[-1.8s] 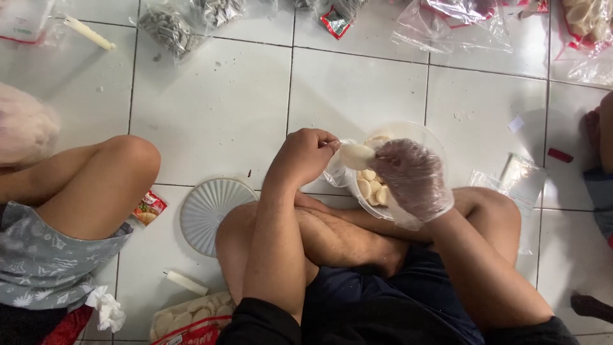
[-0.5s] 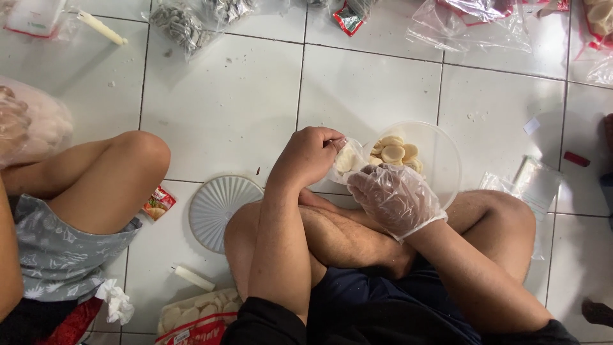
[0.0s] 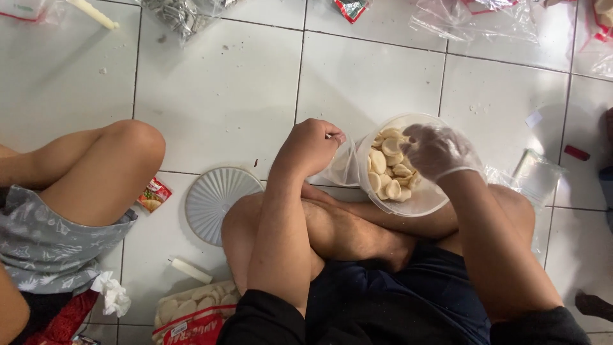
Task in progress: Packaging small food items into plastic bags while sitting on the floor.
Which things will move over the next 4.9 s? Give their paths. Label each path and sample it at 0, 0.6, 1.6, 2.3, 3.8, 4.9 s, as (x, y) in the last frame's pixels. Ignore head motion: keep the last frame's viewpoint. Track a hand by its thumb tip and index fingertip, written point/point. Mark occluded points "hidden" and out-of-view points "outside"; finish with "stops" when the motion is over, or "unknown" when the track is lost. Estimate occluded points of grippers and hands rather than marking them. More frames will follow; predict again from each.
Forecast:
right hand: (403, 149)/(405, 136) (402, 144)/(404, 151) (338, 161)/(345, 154) (370, 154)/(370, 145) (417, 167)/(422, 162) (353, 166)/(355, 163)

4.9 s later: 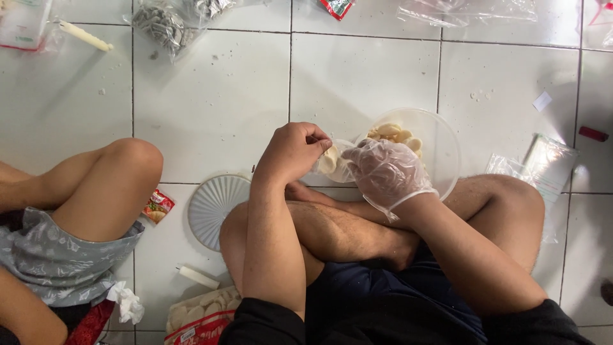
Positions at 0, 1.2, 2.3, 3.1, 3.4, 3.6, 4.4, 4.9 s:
right hand: (348, 166)/(352, 163) (414, 144)/(410, 145) (341, 148)/(349, 131) (386, 154)/(391, 142) (393, 149)/(401, 149) (418, 150)/(411, 145) (348, 155)/(356, 147) (375, 131)/(397, 134)

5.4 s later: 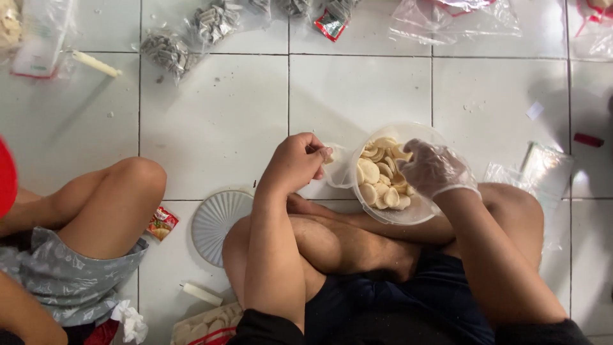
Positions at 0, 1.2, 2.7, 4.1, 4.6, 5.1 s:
small clear plastic bag: (335, 166) (326, 159) (321, 159) (321, 156) (323, 156) (318, 158)
left hand: (323, 154)/(325, 158) (310, 147)/(312, 152) (305, 147)/(308, 150) (303, 146)/(306, 149) (305, 143)/(307, 146) (300, 145)/(302, 148)
right hand: (401, 165)/(406, 152) (377, 156)/(379, 151) (379, 161)/(380, 151) (374, 204)/(380, 205) (409, 178)/(406, 174) (384, 183)/(373, 181)

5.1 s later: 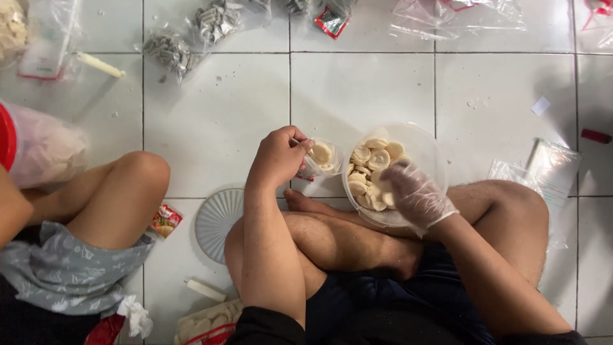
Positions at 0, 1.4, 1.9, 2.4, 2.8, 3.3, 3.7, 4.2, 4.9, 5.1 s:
small clear plastic bag: (323, 158) (321, 160) (320, 161) (320, 159) (321, 158) (317, 159) (316, 157) (309, 155) stops
round pale cracker: hidden hidden hidden hidden hidden hidden hidden (322, 159) (309, 149) (309, 148)
right hand: (390, 183)/(379, 182) (393, 197)/(383, 197) (382, 218)/(369, 210) (369, 212)/(369, 210) (379, 219)/(368, 215) (369, 211)/(367, 210) (387, 206)/(372, 196) (333, 168)/(333, 158) (342, 142)/(333, 131) (387, 130)/(382, 127)

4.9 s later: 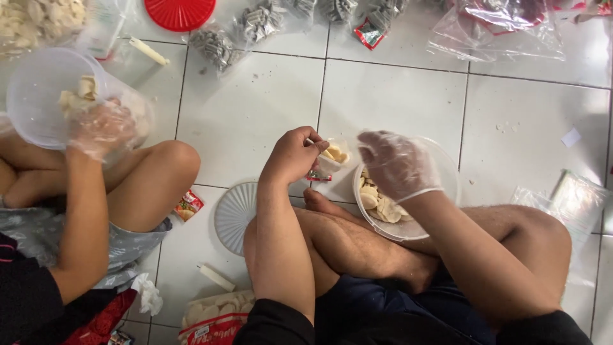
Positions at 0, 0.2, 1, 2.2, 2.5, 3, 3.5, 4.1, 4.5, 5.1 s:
small clear plastic bag: (332, 157) (333, 158) (363, 160) (372, 168) (373, 167) (373, 169) (371, 167) (369, 165) (366, 166) (347, 151)
clear plastic tub of crackers: (407, 188) (407, 188) (429, 170) (452, 172) stops
round pale cracker: (334, 153) (334, 153) (359, 158) hidden hidden hidden hidden hidden hidden hidden
round pale cracker: hidden hidden hidden (383, 162) (371, 163) (370, 164) hidden hidden hidden hidden
round pale cracker: hidden hidden hidden hidden hidden hidden (442, 162) (366, 161) hidden hidden
left hand: (321, 147)/(322, 149) (321, 148)/(321, 149) (349, 151)/(346, 156) (361, 153)/(359, 157) (359, 153)/(358, 156) (358, 155)/(357, 158) (357, 153)/(356, 156) (355, 152)/(354, 154) (354, 151)/(354, 154) (333, 128)/(334, 131)
right hand: (367, 150)/(359, 138) (410, 144)/(405, 141) (424, 166)/(422, 155) (395, 163)/(393, 157) (434, 151)/(439, 144) (448, 188)/(437, 185) (448, 158)/(453, 158) (415, 152)/(424, 151) (428, 203)/(424, 180) (440, 179)/(440, 167)

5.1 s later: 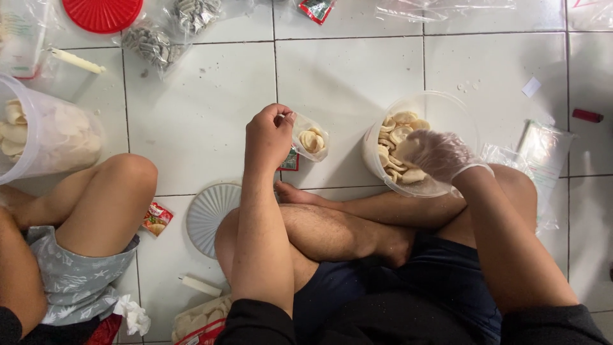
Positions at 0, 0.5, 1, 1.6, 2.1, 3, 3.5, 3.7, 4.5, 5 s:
small clear plastic bag: (309, 139) (313, 141) (313, 139) (312, 139) (319, 141) (322, 147) stops
round pale cracker: hidden hidden hidden hidden (361, 139) (317, 143) hidden hidden hidden hidden
left hand: (290, 117)/(292, 119) (289, 115)/(292, 117) (291, 115)/(294, 116) (292, 116)/(295, 118) (304, 120)/(306, 121) (309, 130)/(312, 130) (309, 130)/(311, 129) (309, 129)/(313, 130) (310, 126)/(314, 126) (309, 125)/(313, 124)
right hand: (409, 154)/(410, 140) (427, 136)/(435, 125) (410, 152)/(416, 151) (392, 167)/(394, 159) (367, 141)/(374, 131) (409, 149)/(409, 142) (397, 146)/(399, 145) (399, 147)/(404, 155) (399, 143)/(403, 133) (402, 146)/(409, 132)

